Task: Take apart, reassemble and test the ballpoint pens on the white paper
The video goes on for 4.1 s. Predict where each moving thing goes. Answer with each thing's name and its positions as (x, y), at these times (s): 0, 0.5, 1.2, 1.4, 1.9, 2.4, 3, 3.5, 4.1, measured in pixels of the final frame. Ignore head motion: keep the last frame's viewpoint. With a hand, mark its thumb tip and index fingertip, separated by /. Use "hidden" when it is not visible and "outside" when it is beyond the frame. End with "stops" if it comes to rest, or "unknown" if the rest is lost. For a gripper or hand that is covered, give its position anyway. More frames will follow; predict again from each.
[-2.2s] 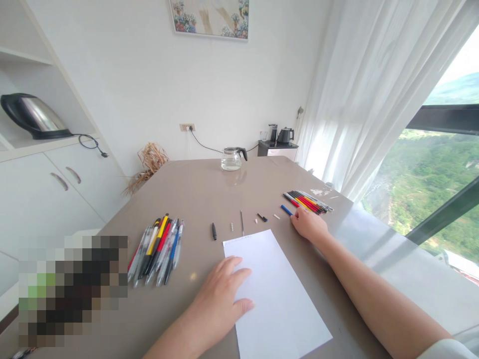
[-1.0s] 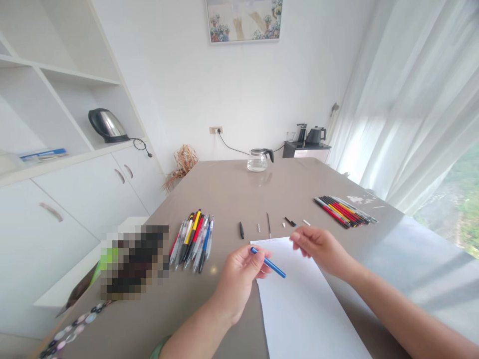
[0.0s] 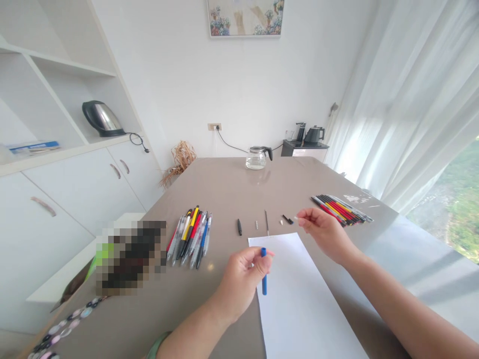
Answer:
blue pen barrel: (264, 271) (270, 268) (270, 268) (269, 266) (253, 258) (253, 260) (254, 262) (253, 261) (239, 247)
thin white pen plunger: (297, 217) (285, 259) hidden hidden hidden hidden hidden hidden hidden
black pen cap with clip: (287, 219) (287, 219) (287, 219) (287, 219) (287, 219) (287, 219) (287, 219) (286, 219) (259, 258)
left hand: (270, 257)/(275, 258) (280, 273)/(285, 271) (280, 272)/(284, 271) (278, 269)/(281, 265) (249, 240)/(258, 240) (254, 245)/(260, 244) (257, 246)/(264, 246) (256, 246)/(262, 243) (233, 231)/(231, 227)
right hand: (302, 221)/(298, 218) (293, 265)/(285, 257) (289, 267)/(274, 265) (290, 265)/(277, 262) (296, 232)/(293, 232) (292, 219)/(290, 222) (290, 215)/(291, 219) (290, 221)/(294, 224) (270, 263)/(268, 265)

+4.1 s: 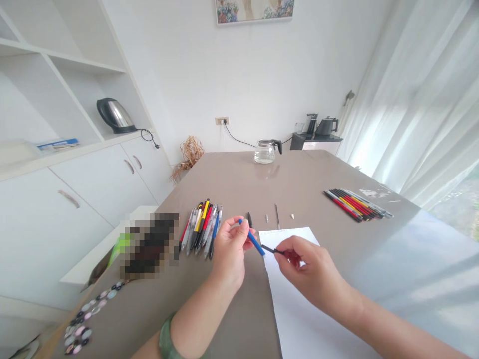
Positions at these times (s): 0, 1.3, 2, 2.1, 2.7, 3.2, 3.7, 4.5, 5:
blue pen barrel: (253, 239) (254, 239) (259, 242) (259, 243) (266, 231) (278, 245) (281, 249) (281, 249) (272, 235)
small white pen cam: (293, 216) (293, 216) (293, 216) (293, 216) (293, 216) (293, 216) (289, 210) (289, 237) hidden
left hand: (247, 223)/(244, 219) (249, 224)/(243, 219) (254, 228)/(247, 223) (254, 228)/(248, 223) (275, 241)/(279, 238) (280, 256)/(283, 256) (282, 258)/(285, 264) (284, 256)/(288, 264) (277, 245)/(280, 242)
right hand: (285, 256)/(283, 257) (275, 266)/(277, 273) (274, 263)/(278, 268) (273, 264)/(278, 267) (273, 255)/(276, 256) (299, 214)/(300, 217) (293, 210)/(293, 214) (295, 241)/(287, 240) (291, 217)/(294, 223)

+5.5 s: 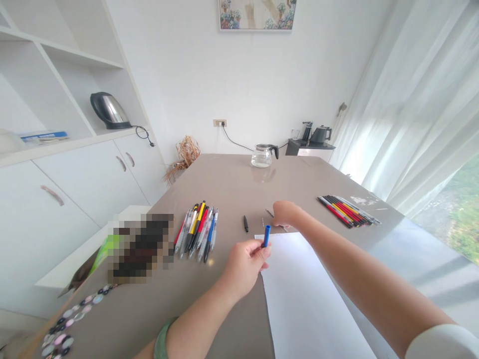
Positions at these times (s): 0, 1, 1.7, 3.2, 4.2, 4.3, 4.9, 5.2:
blue pen barrel: (266, 237) (274, 247) (273, 246) (265, 235) (272, 241) stops
pen ink refill: (270, 213) (308, 212) (290, 225) (266, 210) (281, 218) stops
small metal spring: (263, 222) (263, 222) (263, 222) hidden (306, 190) (306, 190) (292, 198) (292, 199)
right hand: (281, 224)/(278, 224) (300, 218)/(298, 221) (287, 234)/(283, 236) (274, 216)/(272, 215) (312, 186)/(312, 187) (311, 186)/(311, 187) (299, 195)/(297, 195) (299, 196)/(296, 196)

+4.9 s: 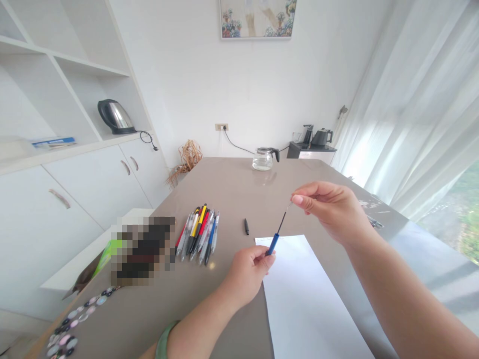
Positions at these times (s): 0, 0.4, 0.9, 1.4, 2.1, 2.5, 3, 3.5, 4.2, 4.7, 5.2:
blue pen barrel: (272, 244) (272, 245) (271, 243) (261, 235) (258, 232) (257, 232) (235, 214) (235, 214) (264, 236) stops
pen ink refill: (281, 222) (281, 222) (280, 220) (276, 218) (270, 219) (272, 215) (234, 191) (235, 191) (274, 214) stops
small metal spring: (290, 201) (291, 202) (287, 206) (284, 211) (282, 212) (275, 211) (234, 183) (235, 182) (278, 207) (280, 211) (280, 211)
black pen grip tip: (246, 226) (246, 226) (246, 226) (246, 226) (246, 226) (246, 226) (246, 226) (248, 231) (311, 181) (299, 190) (297, 192)
left hand: (275, 257)/(278, 257) (275, 257)/(279, 257) (274, 256)/(277, 254) (261, 243)/(266, 240) (256, 239)/(260, 235) (259, 240)/(262, 237) (239, 225)/(241, 220) (239, 225)/(242, 221) (266, 247)/(269, 243) stops
right hand: (297, 199)/(296, 199) (296, 199)/(294, 200) (292, 202)/(291, 204) (289, 206)/(288, 209) (277, 215)/(277, 220) (270, 224)/(269, 226) (264, 218)/(266, 222) (243, 230)/(251, 230) (313, 183)/(309, 184) (301, 192)/(296, 192) (299, 195)/(294, 194)

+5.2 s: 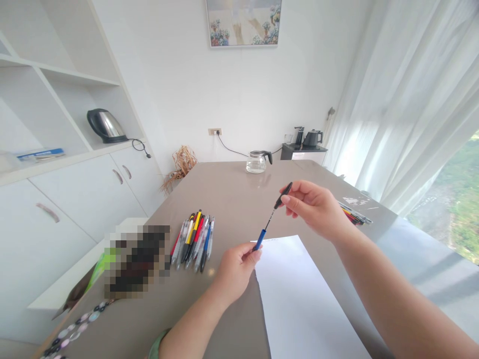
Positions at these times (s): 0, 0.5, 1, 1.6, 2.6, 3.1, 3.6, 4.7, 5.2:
blue pen barrel: (259, 240) (257, 237) (256, 235) (255, 233) (251, 233) (251, 233) (251, 235) (253, 238) (252, 240)
black pen grip tip: (283, 195) (266, 213) (266, 213) (266, 213) (262, 218) (260, 218) (259, 221) (258, 225) (257, 226)
left hand: (260, 252)/(264, 249) (257, 249)/(262, 250) (254, 246)/(259, 252) (252, 243)/(257, 247) (249, 242)/(253, 246) unknown
right hand: (286, 198)/(282, 198) (269, 217)/(265, 220) (268, 217)/(266, 221) (267, 215)/(264, 205) (270, 207)/(266, 211) (268, 210)/(267, 218) (266, 212)/(264, 219) (264, 214)/(263, 223) (263, 216)/(262, 224)

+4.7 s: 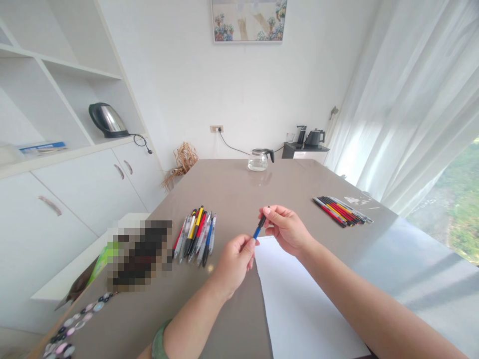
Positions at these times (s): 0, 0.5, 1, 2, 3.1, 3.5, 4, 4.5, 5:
blue pen barrel: (256, 233) (255, 236) (254, 237) (254, 237) (254, 235) (257, 236) (257, 237) (258, 245) (258, 244)

